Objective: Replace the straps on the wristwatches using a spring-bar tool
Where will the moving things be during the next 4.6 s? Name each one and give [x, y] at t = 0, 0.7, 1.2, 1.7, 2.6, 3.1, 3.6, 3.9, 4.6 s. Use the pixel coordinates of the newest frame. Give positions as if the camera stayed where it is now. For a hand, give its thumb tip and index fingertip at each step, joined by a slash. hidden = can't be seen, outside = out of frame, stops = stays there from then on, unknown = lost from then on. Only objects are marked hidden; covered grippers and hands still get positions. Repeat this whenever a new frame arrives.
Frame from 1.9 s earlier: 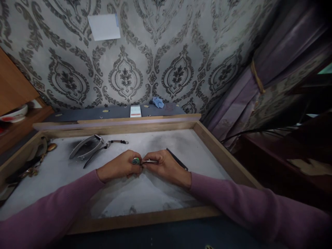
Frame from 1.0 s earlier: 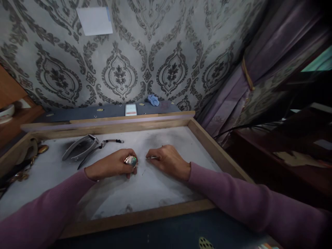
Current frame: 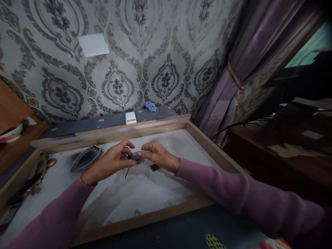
rose-gold round watch case: [136, 158] [133, 146] [128, 152] [131, 154] [129, 154] stops
small metal spring-bar tool: [145, 151] [145, 148] [146, 142] [144, 147] [144, 154] [142, 153] [139, 148] [140, 149] [139, 152]
brown watch strap with tan underside: [143, 157] [140, 150] [135, 146] [138, 151] [140, 155] stops
left hand: [136, 160]/[134, 150] [140, 147]/[140, 149] [136, 153]/[134, 156] [137, 157]/[135, 158] [139, 156]/[137, 155] [139, 158]/[135, 159] [138, 157]/[133, 157] [138, 158]/[134, 159] [138, 160]/[134, 159]
right hand: [133, 153]/[142, 159] [135, 147]/[139, 155] [141, 144]/[139, 150] [139, 150]/[140, 152] [141, 155]/[140, 156] [141, 153]/[140, 152] [141, 149]/[136, 150] [142, 150]/[138, 154] [143, 151]/[137, 156]

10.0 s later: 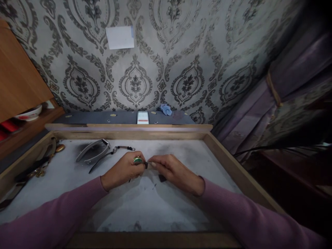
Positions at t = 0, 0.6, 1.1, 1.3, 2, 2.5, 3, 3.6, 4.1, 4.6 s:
rose-gold round watch case: [138, 161] [139, 162] [139, 161] [139, 161] [139, 159] [145, 158] stops
small metal spring-bar tool: [150, 163] [150, 165] [150, 162] [150, 162] hidden hidden [166, 153] [171, 145] [175, 142] [175, 142]
brown watch strap with tan underside: [149, 166] [151, 168] [150, 167] [151, 166] [160, 160] [169, 160] stops
left hand: [141, 170]/[142, 169] [144, 171]/[144, 169] [144, 169]/[145, 168] [146, 167]/[145, 167] [143, 165]/[147, 162] [146, 163]/[150, 161] [132, 150]/[133, 148] [128, 168]/[129, 169] [115, 148]/[117, 149] [110, 145]/[113, 144]
right hand: [151, 164]/[150, 173] [156, 167]/[153, 175] [154, 165]/[155, 174] [155, 164]/[154, 170] [165, 159]/[162, 161] [166, 153]/[164, 153] [167, 161]/[164, 154] [171, 150]/[169, 146] [174, 143]/[174, 145] [174, 143]/[174, 148]

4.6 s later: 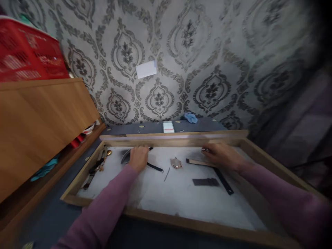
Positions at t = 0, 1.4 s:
left hand: [145, 151]/[147, 151] [102, 154]/[101, 151]

